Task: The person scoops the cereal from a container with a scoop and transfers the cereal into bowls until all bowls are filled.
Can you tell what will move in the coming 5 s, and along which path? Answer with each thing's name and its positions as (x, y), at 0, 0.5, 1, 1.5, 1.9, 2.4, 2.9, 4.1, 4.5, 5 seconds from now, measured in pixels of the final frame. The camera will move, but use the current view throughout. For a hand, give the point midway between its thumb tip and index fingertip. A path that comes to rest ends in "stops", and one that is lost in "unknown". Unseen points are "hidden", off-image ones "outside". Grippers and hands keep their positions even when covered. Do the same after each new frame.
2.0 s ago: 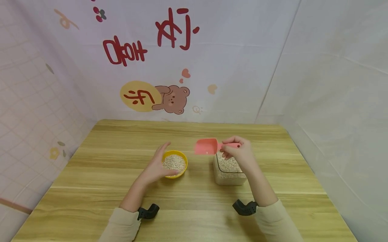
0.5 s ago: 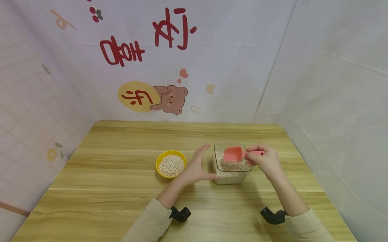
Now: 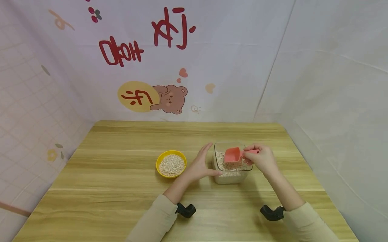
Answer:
pink plastic scoop: (237, 155) (233, 155) (230, 155) (226, 155) (226, 154) (228, 153) (232, 153) (235, 150) (234, 149) (228, 148)
right hand: (244, 153) (239, 153) (234, 153) (230, 152) (230, 152) (235, 150) (240, 150) (245, 149) (244, 148) (238, 148)

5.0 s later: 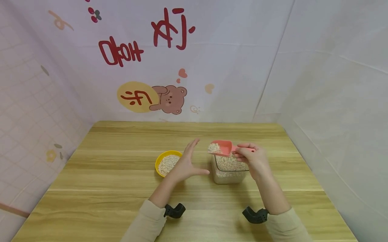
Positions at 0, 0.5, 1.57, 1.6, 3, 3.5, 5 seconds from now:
pink plastic scoop: (227, 149) (217, 148) (201, 150) (200, 150) (186, 152) (182, 151) (182, 150)
left hand: (205, 155) (189, 154) unknown
right hand: (237, 148) (227, 147) (209, 149) (209, 149) (191, 150) (188, 149) (188, 151)

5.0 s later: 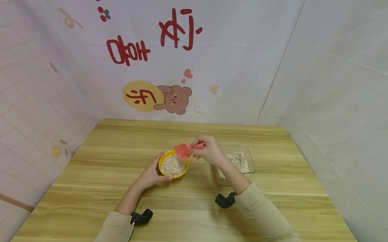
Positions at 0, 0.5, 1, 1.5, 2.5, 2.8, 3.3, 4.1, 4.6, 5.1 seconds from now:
pink plastic scoop: (187, 150) (187, 153) (189, 151) (191, 150) (203, 148) (211, 148) (224, 148) (239, 152) (240, 157) (241, 160)
right hand: (192, 151) (192, 154) (194, 153) (198, 150) (213, 149) (221, 149) (235, 150) (250, 154) (251, 157) (250, 160)

